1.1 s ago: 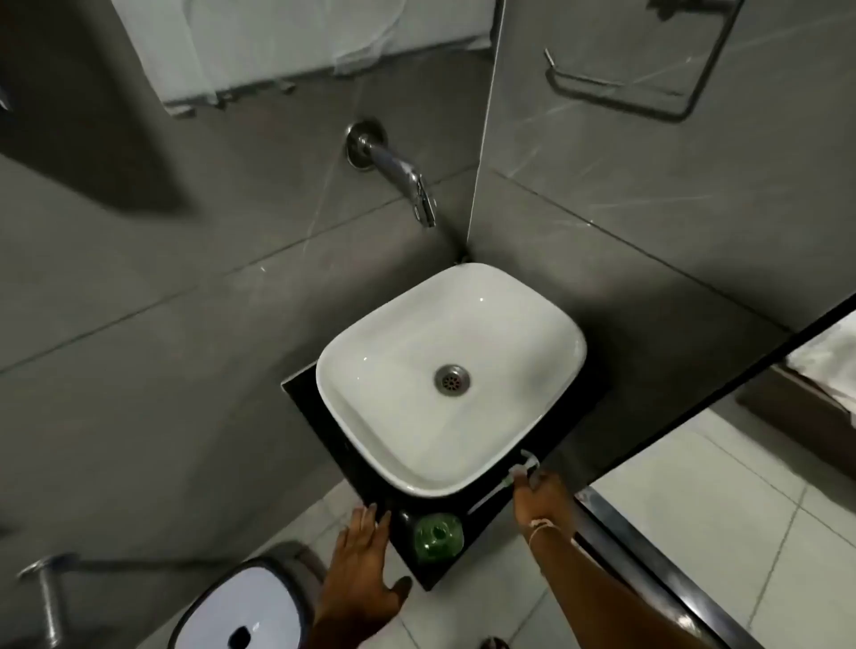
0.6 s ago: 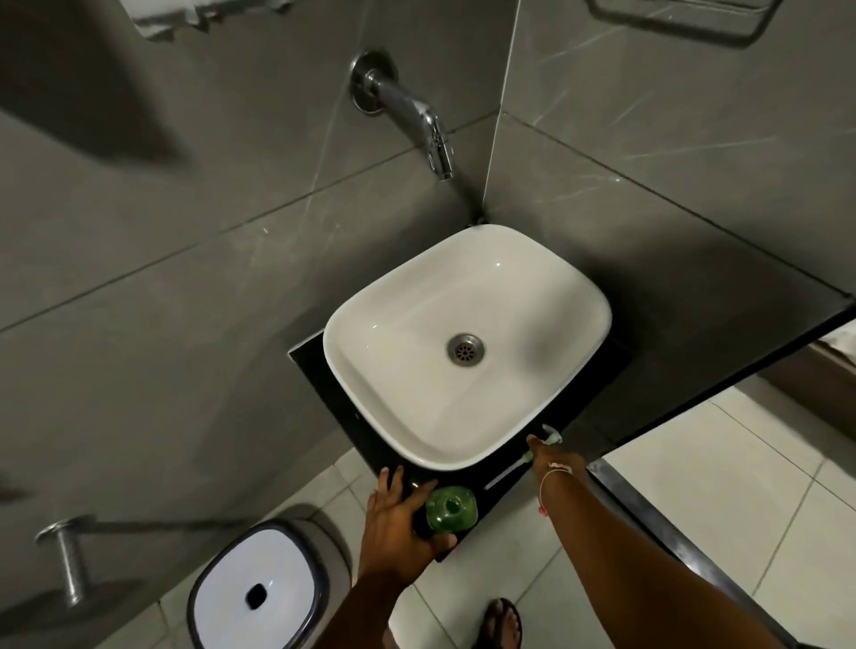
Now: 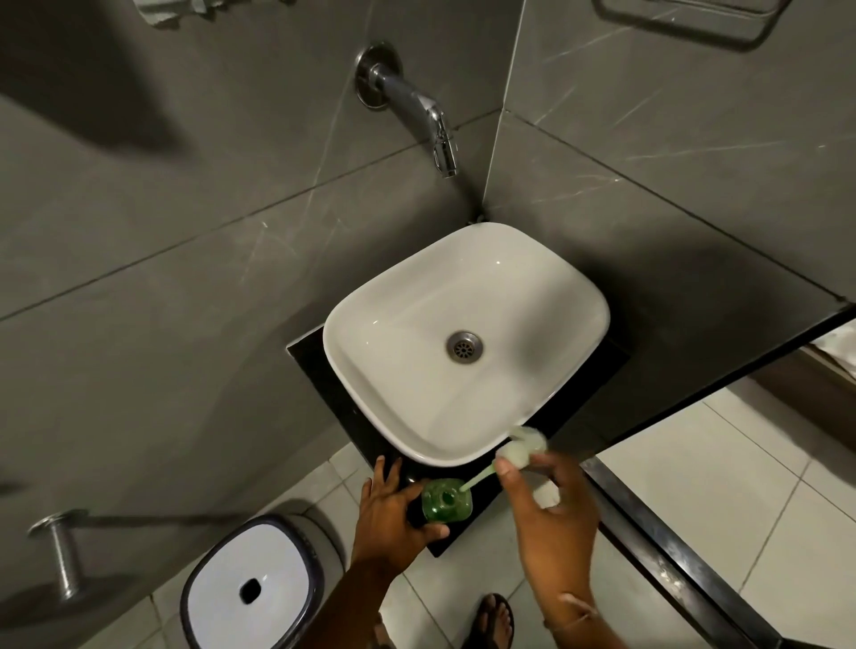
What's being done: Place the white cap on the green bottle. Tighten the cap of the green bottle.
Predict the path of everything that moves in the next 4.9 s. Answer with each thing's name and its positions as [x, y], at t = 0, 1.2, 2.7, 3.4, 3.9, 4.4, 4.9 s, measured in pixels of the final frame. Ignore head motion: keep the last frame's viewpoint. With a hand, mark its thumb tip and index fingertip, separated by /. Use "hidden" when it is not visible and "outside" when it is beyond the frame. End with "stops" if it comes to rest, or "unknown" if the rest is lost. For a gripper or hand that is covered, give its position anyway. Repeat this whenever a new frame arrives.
white pump cap with tube: [518, 448] [446, 497] [447, 497] [452, 491] [456, 499] [452, 501] [449, 500]
right hand: [500, 467]/[519, 462] [433, 508]/[461, 509] [415, 503]/[455, 494] [430, 513]/[455, 496] [419, 508]/[456, 499] [423, 511]/[451, 491] [437, 515]/[446, 483]

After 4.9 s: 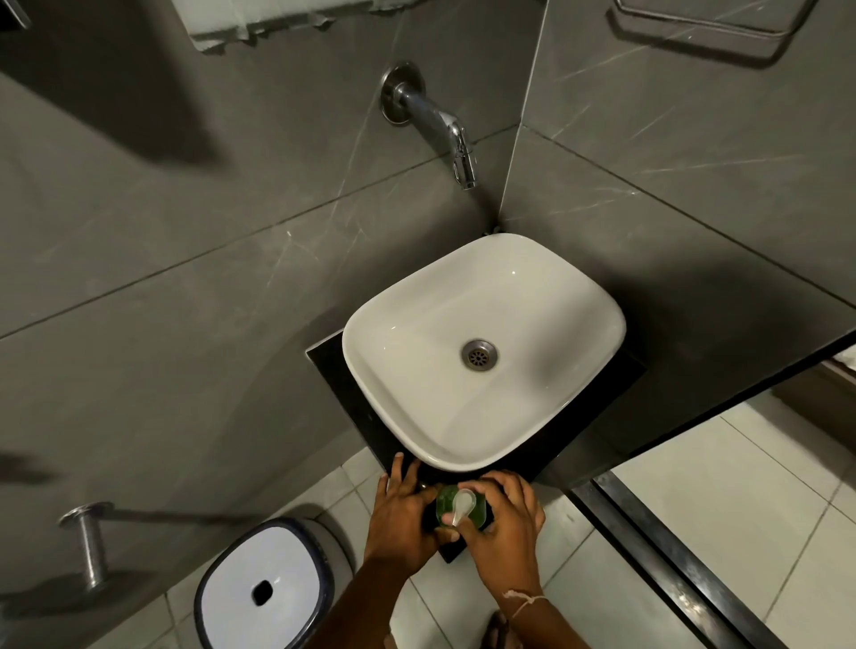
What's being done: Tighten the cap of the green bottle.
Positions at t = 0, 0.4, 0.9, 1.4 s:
right hand: [451, 518]/[460, 486] [459, 517]/[463, 492] [463, 534]/[469, 476] [454, 506]/[467, 492]

